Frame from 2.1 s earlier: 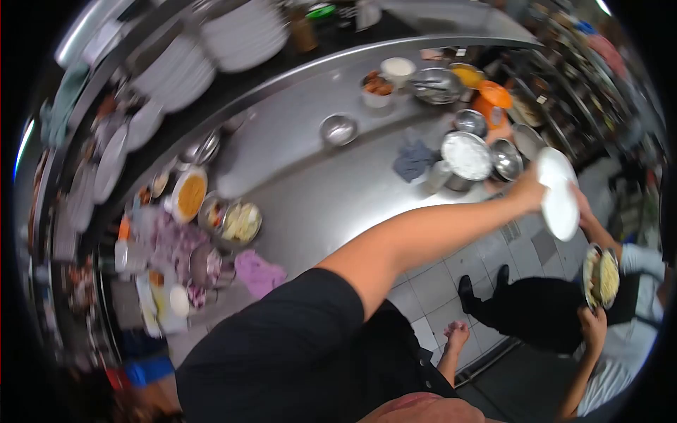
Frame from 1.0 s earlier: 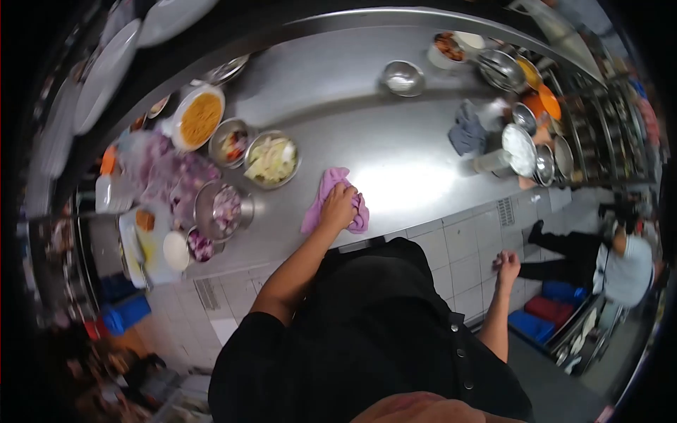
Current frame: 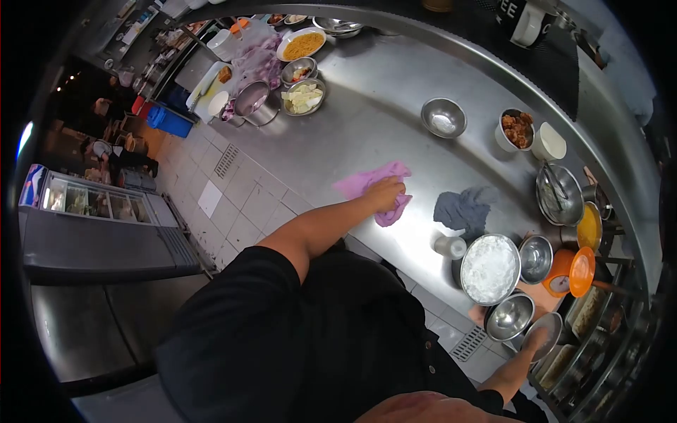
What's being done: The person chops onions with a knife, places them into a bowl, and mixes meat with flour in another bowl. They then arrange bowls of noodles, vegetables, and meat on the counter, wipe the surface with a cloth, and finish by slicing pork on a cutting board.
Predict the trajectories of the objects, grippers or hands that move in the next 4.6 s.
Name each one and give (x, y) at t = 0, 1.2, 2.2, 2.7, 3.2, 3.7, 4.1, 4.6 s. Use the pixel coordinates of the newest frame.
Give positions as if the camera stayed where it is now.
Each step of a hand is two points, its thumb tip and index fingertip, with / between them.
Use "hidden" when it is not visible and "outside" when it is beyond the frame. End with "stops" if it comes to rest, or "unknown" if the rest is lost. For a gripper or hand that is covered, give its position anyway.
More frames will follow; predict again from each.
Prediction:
purple cloth: (379, 190) (352, 186) (300, 133) stops
white plate of yellow noodles: (303, 44) (303, 44) (303, 44) (306, 45) (266, 38) (346, 115) (434, 182) (456, 157)
left hand: (395, 203)/(402, 191) (227, 239)/(223, 230) (184, 143)/(183, 138) (175, 161)/(175, 159) (176, 164)/(177, 162) (187, 166)/(189, 166) (193, 165)/(195, 166) (198, 165)/(200, 162)
right hand: (540, 324)/(540, 326) (337, 173)/(350, 156) (262, 60)/(269, 61) (303, 58)/(300, 62) (266, 51)/(268, 50) (329, 141)/(326, 142) (410, 193)/(415, 192) (317, 105)/(322, 107)

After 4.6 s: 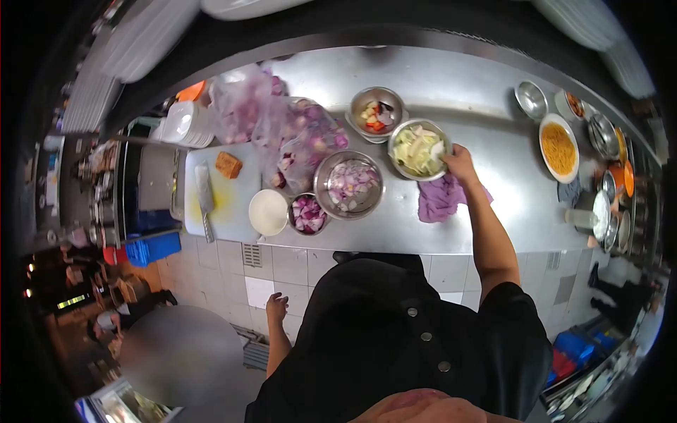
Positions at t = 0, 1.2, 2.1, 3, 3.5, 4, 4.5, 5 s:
purple cloth: (444, 198) (444, 198) (366, 119) (393, 144) stops
steel bowl of cabbage: (419, 149) (298, 57) stops
small steel bowl of mixed ingredients: (377, 113) (370, 104) (345, 65) stops
steel cleaver: (204, 194) (204, 194) (204, 194) (159, 191) (170, 160) (183, 160) (166, 193) (226, 210)
roast pork belly: (227, 165) (227, 165) (227, 165) (227, 165) (227, 165) (227, 165) (227, 165) (223, 183)
left hand: (287, 296)/(281, 291) (289, 313)/(285, 311) (235, 271)/(229, 267) (148, 216)/(148, 214) (158, 177)/(156, 180) (163, 145)/(165, 138) (144, 238)/(147, 225) (210, 191)/(212, 172)
right hand: (443, 152)/(447, 151) (370, 112)/(372, 110) (361, 135)/(357, 117) (280, 239)/(284, 225) (238, 286)/(243, 276) (204, 254)/(204, 245) (164, 210)/(168, 205) (218, 232)/(222, 232)

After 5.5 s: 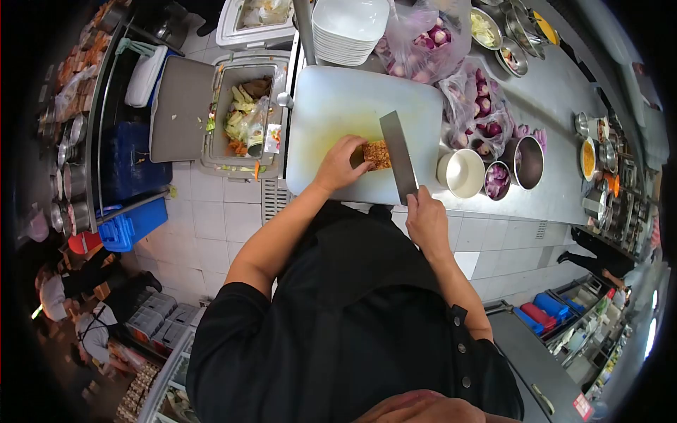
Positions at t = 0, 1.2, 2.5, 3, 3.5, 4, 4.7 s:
steel cleaver: (399, 159) (378, 142) (389, 172) (371, 128) (374, 146) (379, 140) (410, 156)
roast pork belly: (377, 155) (379, 153) (377, 152) (377, 150) (382, 152) (384, 152) (395, 156)
left hand: (370, 161)/(364, 137) (370, 162)/(364, 142) (366, 161)/(362, 145) (368, 160)/(363, 145) (367, 160)/(363, 146) (371, 163)/(365, 149) (392, 156)/(395, 153)
right hand: (411, 194)/(417, 197) (393, 179)/(400, 181) (404, 205)/(413, 207) (387, 157)/(393, 155) (390, 177)/(397, 179) (396, 170)/(405, 170) (427, 197)/(433, 193)

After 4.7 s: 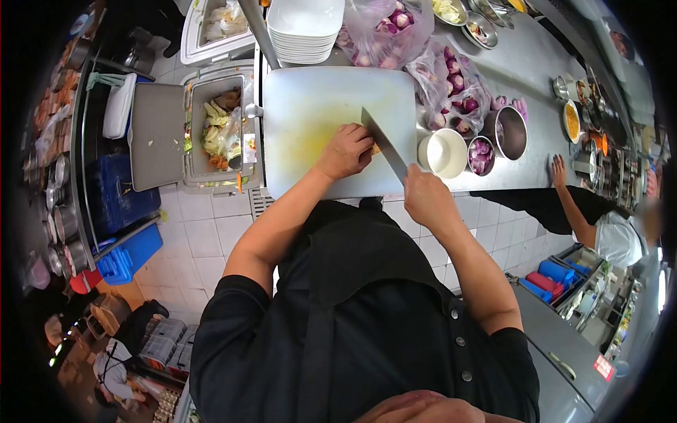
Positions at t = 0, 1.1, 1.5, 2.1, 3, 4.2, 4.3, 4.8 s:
steel cleaver: (385, 145) (372, 128) (372, 132) (385, 159) (379, 164) (366, 171) (388, 170) (421, 178)
roast pork belly: (371, 147) (362, 151) (370, 149) (393, 140) (375, 162) (341, 163) (363, 162) (363, 162)
left hand: (368, 148)/(370, 144) (371, 149)/(370, 146) (371, 149)/(368, 145) (371, 146)/(369, 144) (346, 164)/(339, 140) (333, 157)/(321, 132) (335, 157)/(323, 127) (374, 154)/(383, 119)
right hand: (410, 183)/(414, 178) (393, 160)/(399, 156) (394, 169)/(400, 165) (403, 189)/(410, 189) (401, 197)/(409, 198) (389, 197)/(397, 196) (406, 203)/(413, 203) (429, 207)/(434, 213)

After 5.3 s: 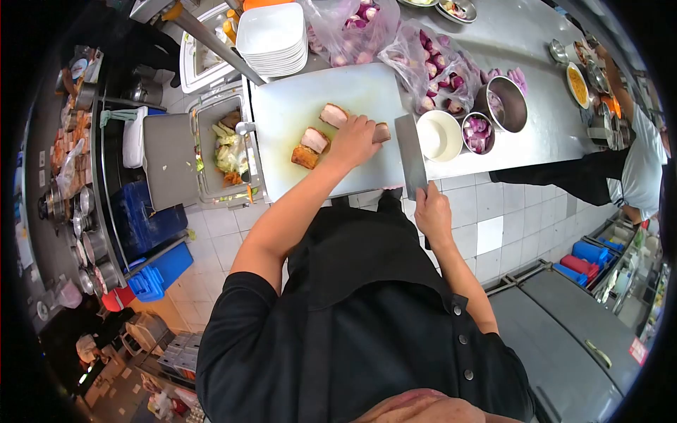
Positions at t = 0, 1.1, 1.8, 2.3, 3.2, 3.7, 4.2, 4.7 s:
steel cleaver: (410, 155) (379, 139) (397, 137) (403, 147) (411, 148) (414, 148) (412, 148) (405, 145)
left hand: (372, 145)/(373, 123) (364, 148)/(356, 133) (361, 143)/(356, 139) (327, 132)/(325, 129) (358, 118)/(365, 112) (363, 121)/(364, 120) (375, 144)/(370, 123) (326, 114)/(333, 97)
right hand: (420, 188)/(426, 192) (397, 170)/(405, 173) (409, 173)/(418, 175) (416, 179)/(424, 184) (422, 181)/(430, 186) (424, 180)/(431, 185) (422, 179)/(430, 184) (416, 177)/(423, 184)

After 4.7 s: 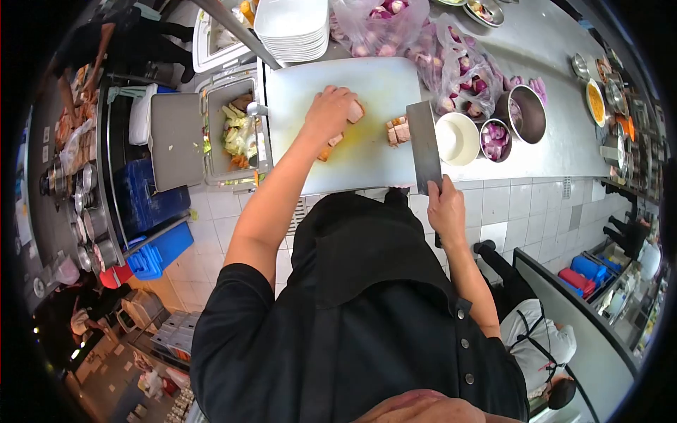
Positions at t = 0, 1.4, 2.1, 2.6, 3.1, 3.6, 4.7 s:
steel cleaver: (424, 146) (367, 129) (360, 131) (360, 135) (343, 134) (330, 130) (303, 135)
roast pork belly: (327, 149) hidden (325, 135) (333, 133) (333, 139) stops
left hand: (344, 105)/(353, 88) (348, 135)/(343, 122) (328, 146)/(312, 115) (328, 141)/(324, 127) (316, 136)/(315, 135) (310, 135)/(309, 133) (295, 155)/(292, 154)
right hand: (432, 180)/(439, 188) (384, 160)/(393, 161) (377, 160)/(386, 160) (375, 166)/(384, 166) (363, 161)/(372, 161) (353, 163)/(364, 164) (327, 159)/(337, 155)

